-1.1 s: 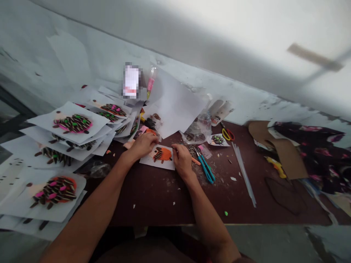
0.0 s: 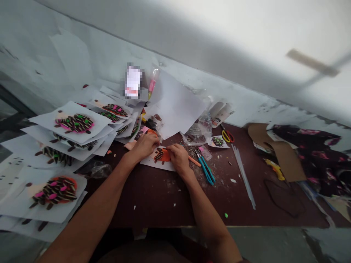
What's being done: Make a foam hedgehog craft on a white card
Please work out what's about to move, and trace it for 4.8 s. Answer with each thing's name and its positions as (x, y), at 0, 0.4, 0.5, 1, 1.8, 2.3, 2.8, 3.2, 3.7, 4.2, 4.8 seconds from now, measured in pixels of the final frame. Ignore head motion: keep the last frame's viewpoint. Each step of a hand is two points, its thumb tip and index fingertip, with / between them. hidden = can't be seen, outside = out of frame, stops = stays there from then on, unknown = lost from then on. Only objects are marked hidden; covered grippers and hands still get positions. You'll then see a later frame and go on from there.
short brown twig: hidden hidden hidden hidden hidden hidden hidden hidden (186, 144) (178, 146) (166, 150)
right hand: (169, 150)/(164, 149) (168, 149)/(163, 148) (167, 149)/(162, 149) (166, 149)/(162, 151) (164, 151)/(162, 150) (185, 146)/(182, 146) (192, 149)/(193, 150) (192, 148)/(192, 145) (187, 146)/(186, 146) (181, 147)/(177, 146) (170, 152)/(164, 151)

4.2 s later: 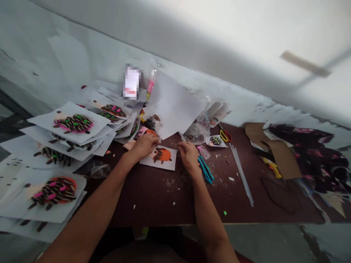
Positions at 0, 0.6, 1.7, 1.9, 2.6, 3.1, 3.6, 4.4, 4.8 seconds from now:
short brown twig: (177, 145) (165, 150) (163, 149) (163, 149) hidden hidden hidden hidden hidden
short brown twig: hidden hidden hidden hidden hidden (176, 144) (170, 147) (168, 149) (166, 148)
right hand: (179, 146)/(176, 145) (168, 151)/(163, 150) (165, 150)/(162, 152) (164, 150)/(162, 152) (183, 146)/(180, 146) (178, 149)/(174, 143) (173, 148)/(167, 147) (172, 151)/(168, 151) (170, 150)/(166, 150)

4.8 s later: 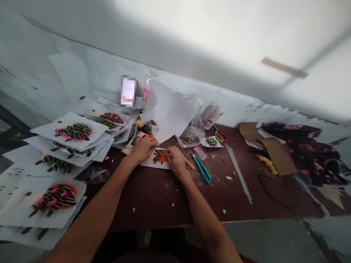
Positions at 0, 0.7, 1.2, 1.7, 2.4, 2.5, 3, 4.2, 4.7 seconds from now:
right hand: (167, 152)/(163, 153) (164, 153)/(162, 154) (170, 150)/(167, 151) (181, 148)/(179, 148) (168, 155)/(163, 155) (167, 155)/(163, 155) (166, 155)/(162, 155) (165, 154)/(162, 155) (186, 151)/(183, 150)

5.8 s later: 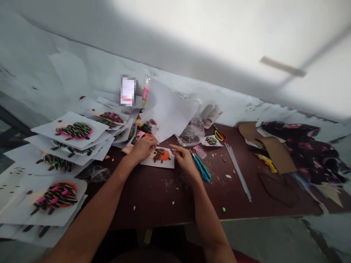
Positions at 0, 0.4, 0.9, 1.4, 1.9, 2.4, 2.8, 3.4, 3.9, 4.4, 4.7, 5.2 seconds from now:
short brown twig: (171, 148) (170, 151) (164, 155) (163, 155) (163, 154) hidden hidden hidden hidden hidden hidden hidden
short brown twig: hidden hidden hidden hidden hidden hidden hidden hidden (173, 152) (165, 157) stops
right hand: (173, 152)/(168, 147) (171, 153)/(171, 153) (168, 156)/(164, 156) (167, 156)/(162, 155) (164, 155)/(161, 156) (180, 150)/(177, 150) (188, 150)/(187, 151) (185, 148)/(183, 148) (174, 150)/(172, 153) (166, 156)/(164, 158) stops

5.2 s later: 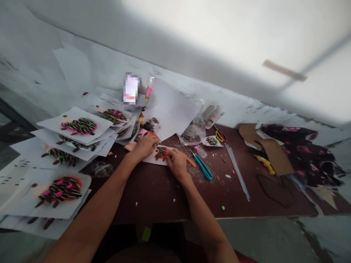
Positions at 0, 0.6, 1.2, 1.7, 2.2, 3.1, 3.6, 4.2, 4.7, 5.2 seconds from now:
short brown twig: hidden hidden hidden (179, 149) (172, 151) (165, 156) (164, 156) (163, 155) hidden hidden
right hand: (167, 155)/(165, 157) (167, 154)/(165, 155) (188, 154)/(187, 157) (180, 148)/(180, 149) (173, 152)/(171, 152) (168, 157)/(164, 156) (166, 157)/(163, 157) (165, 156)/(162, 158) (170, 154)/(167, 155) (191, 153)/(189, 152)

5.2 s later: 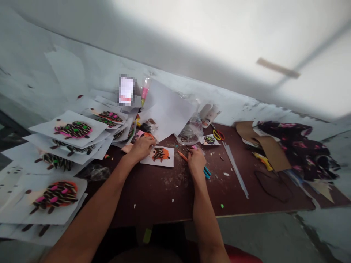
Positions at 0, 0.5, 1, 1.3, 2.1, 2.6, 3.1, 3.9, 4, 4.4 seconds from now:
right hand: (189, 153)/(187, 152) (189, 152)/(186, 149) (188, 152)/(187, 153) (187, 150)/(185, 150) (170, 147)/(168, 148) (170, 150)/(166, 149) (170, 150)/(165, 150) (169, 149)/(164, 150) (169, 149)/(165, 150) (178, 147)/(174, 148)

